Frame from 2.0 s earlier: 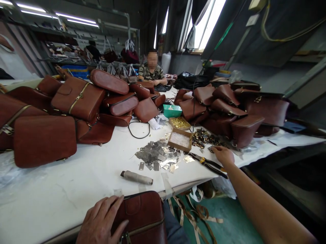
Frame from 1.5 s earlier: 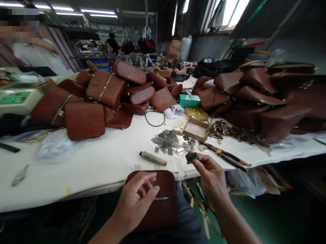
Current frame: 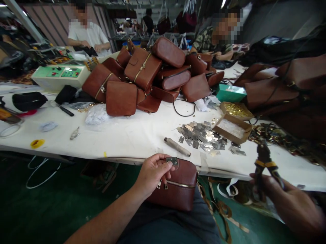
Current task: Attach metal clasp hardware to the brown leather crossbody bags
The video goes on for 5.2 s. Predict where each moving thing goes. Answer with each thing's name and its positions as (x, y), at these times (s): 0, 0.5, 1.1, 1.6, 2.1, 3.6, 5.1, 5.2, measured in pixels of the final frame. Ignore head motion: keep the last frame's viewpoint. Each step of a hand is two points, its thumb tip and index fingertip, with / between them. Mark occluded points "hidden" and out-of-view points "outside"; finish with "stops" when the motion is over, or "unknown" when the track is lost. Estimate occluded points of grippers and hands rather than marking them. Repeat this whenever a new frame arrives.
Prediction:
gold metal clasp: (172, 162) (168, 161) (173, 168) (174, 172) (176, 176) (183, 174) (173, 173) (173, 173)
black and yellow pliers: (266, 167) (185, 191) (188, 199) (192, 204) (194, 207) (287, 165) stops
left hand: (173, 162)/(171, 160) (171, 165)/(169, 159) (175, 174)/(174, 167) (173, 177)/(174, 172) (177, 181)/(176, 174) (182, 174)/(184, 166) (171, 169)/(168, 166) (170, 169)/(167, 166)
right hand: (259, 177)/(253, 180) (188, 214)/(178, 201) (197, 216)/(187, 219) (202, 225)/(187, 227) (201, 225)/(189, 233) (264, 171)/(258, 160) (176, 185)/(178, 172) (175, 185)/(178, 174)

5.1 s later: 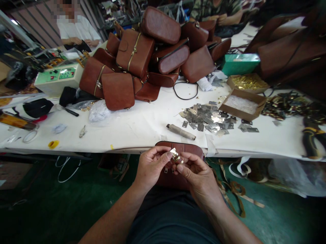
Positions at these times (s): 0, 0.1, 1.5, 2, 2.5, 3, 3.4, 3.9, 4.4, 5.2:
brown leather crossbody bag: (177, 169) (177, 169) (177, 169) (174, 166) (171, 169) (172, 170) (173, 174) (173, 175) stops
gold metal clasp: (176, 157) (175, 156) (178, 163) (184, 153) (179, 157) (181, 159) (180, 161) (180, 163) (184, 165) (182, 165)
left hand: (172, 152)/(171, 151) (171, 152)/(170, 150) (179, 166)/(178, 150) (170, 154)/(171, 143) (168, 157)/(168, 152) (172, 161)/(181, 157) (173, 164)/(176, 161) (173, 166)/(173, 163) (173, 166)/(177, 166) (174, 167)/(177, 169)
right hand: (179, 167)/(181, 155) (179, 167)/(181, 157) (178, 167)/(179, 168) (184, 156)/(184, 157) (180, 159)/(180, 161) (182, 160)/(181, 164) (181, 162)/(182, 166) (179, 165)/(181, 169) (181, 167)/(184, 169) (181, 167)/(182, 168)

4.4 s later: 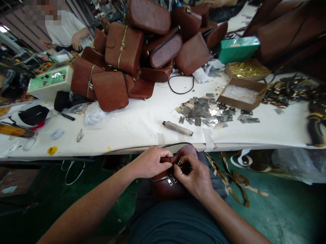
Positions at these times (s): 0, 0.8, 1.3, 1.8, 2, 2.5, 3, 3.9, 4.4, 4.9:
brown leather crossbody bag: (172, 175) (171, 175) (172, 179) (169, 186) (168, 184) (142, 184) (156, 169) (159, 161) stops
gold metal clasp: (181, 163) (179, 163) (177, 170) (173, 177) (170, 177) hidden hidden hidden hidden hidden
left hand: (169, 165)/(173, 164) (170, 166)/(173, 167) (166, 168)/(175, 166) (169, 176)/(173, 173) (166, 176)/(168, 174) (141, 197)/(144, 193) (156, 194)/(169, 179) (164, 167)/(168, 154) (164, 168)/(171, 152) (163, 167)/(168, 153)
right hand: (177, 165)/(181, 167) (178, 165)/(179, 166) (182, 171)/(183, 158) (178, 175)/(178, 174) (176, 176)/(175, 176) (147, 192)/(152, 184) (177, 162)/(171, 157) (176, 150)/(185, 153) (203, 141)/(205, 143) (218, 126)/(222, 125)

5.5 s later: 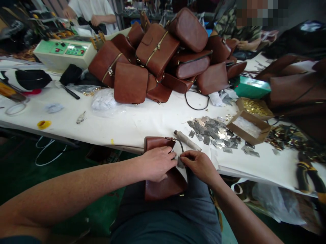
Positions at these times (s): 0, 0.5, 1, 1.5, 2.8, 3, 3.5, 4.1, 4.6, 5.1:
brown leather crossbody bag: (164, 170) (165, 169) (164, 168) (164, 168) (163, 168) (163, 171) (192, 192) (188, 179) (192, 182) (193, 184)
tape-wrapped metal tool: (187, 141) (187, 141) (195, 139) (185, 144) (206, 162) (195, 180) (198, 154) (187, 148) (191, 142) (201, 155)
small metal backing plate: (180, 161) (180, 161) (180, 161) (179, 161) (180, 163) (179, 164) (179, 168) (174, 164) (177, 161) (178, 161)
left hand: (168, 174)/(174, 164) (169, 176)/(178, 165) (169, 176)/(179, 164) (168, 177)/(177, 165) (170, 177)/(172, 166) (170, 176)/(172, 166) (178, 186)/(171, 184) (172, 170)/(170, 170) (178, 166)/(175, 174) (179, 163)/(177, 171)
right hand: (182, 158)/(180, 159) (186, 151)/(184, 147) (195, 132)/(192, 125) (179, 130)/(184, 140) (195, 153)/(197, 163) (186, 176)/(188, 179) (194, 166)/(193, 165) (185, 157)/(185, 158) (182, 130)/(184, 141) (201, 142)/(201, 153)

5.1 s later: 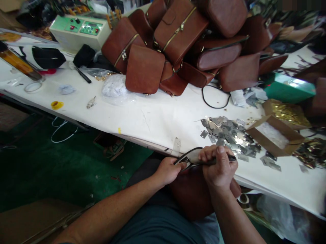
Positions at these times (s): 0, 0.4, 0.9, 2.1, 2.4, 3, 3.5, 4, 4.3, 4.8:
brown leather crossbody bag: (199, 188) (200, 187) (200, 191) (201, 192) (199, 194) (194, 194) (195, 190) (205, 196) (203, 212) (200, 197)
gold metal clasp: hidden hidden hidden hidden hidden hidden hidden (197, 181) (201, 200) (189, 185)
tape-wrapped metal tool: (214, 160) (211, 159) (206, 158) (207, 158) (206, 160) (209, 170) (210, 141) (196, 116) stops
left hand: (187, 163)/(183, 171) (197, 179)/(188, 171) (195, 169)/(187, 170) (193, 186)/(187, 172) (190, 180)/(188, 172) (190, 178)/(185, 171) (188, 179)/(184, 172) (185, 189)/(188, 193) (186, 208)/(188, 215) (181, 178)/(181, 177)
right hand: (219, 146)/(216, 158) (218, 152)/(213, 159) (240, 151)/(230, 166) (218, 155)/(213, 170) (214, 161)/(209, 176) (214, 180)/(204, 188) (228, 145)/(210, 154) (236, 192)/(223, 166) (243, 216)/(216, 191) (222, 214)/(213, 180)

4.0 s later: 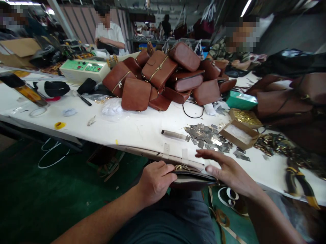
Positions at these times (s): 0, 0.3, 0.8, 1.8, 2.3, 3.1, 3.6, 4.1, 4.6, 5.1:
brown leather crossbody bag: (186, 177) (185, 187) (179, 173) (163, 171) (160, 176) (155, 158) (155, 155) stops
gold metal clasp: (179, 167) (182, 179) (171, 166) (160, 155) (161, 158) (159, 143) (159, 139) stops
tape-wrapped metal tool: (174, 135) (174, 135) (174, 135) (174, 135) (174, 135) (174, 135) (172, 119) (161, 136) (159, 138) (152, 143)
left hand: (172, 176)/(175, 179) (172, 184)/(174, 189) (163, 155)/(164, 157) (167, 145)/(165, 156) (165, 151)/(164, 160) (155, 141)/(161, 139) (155, 137)/(158, 134) (155, 137)/(156, 136) (153, 140)/(154, 139) (153, 147)/(154, 138)
right hand: (202, 166)/(196, 153) (209, 182)/(196, 175) (196, 184)/(192, 166) (187, 175)/(194, 168) (164, 162)/(163, 162) (178, 133)/(179, 132) (177, 125)/(177, 123) (169, 147)/(168, 144) (169, 148)/(167, 145) (159, 154)/(160, 146)

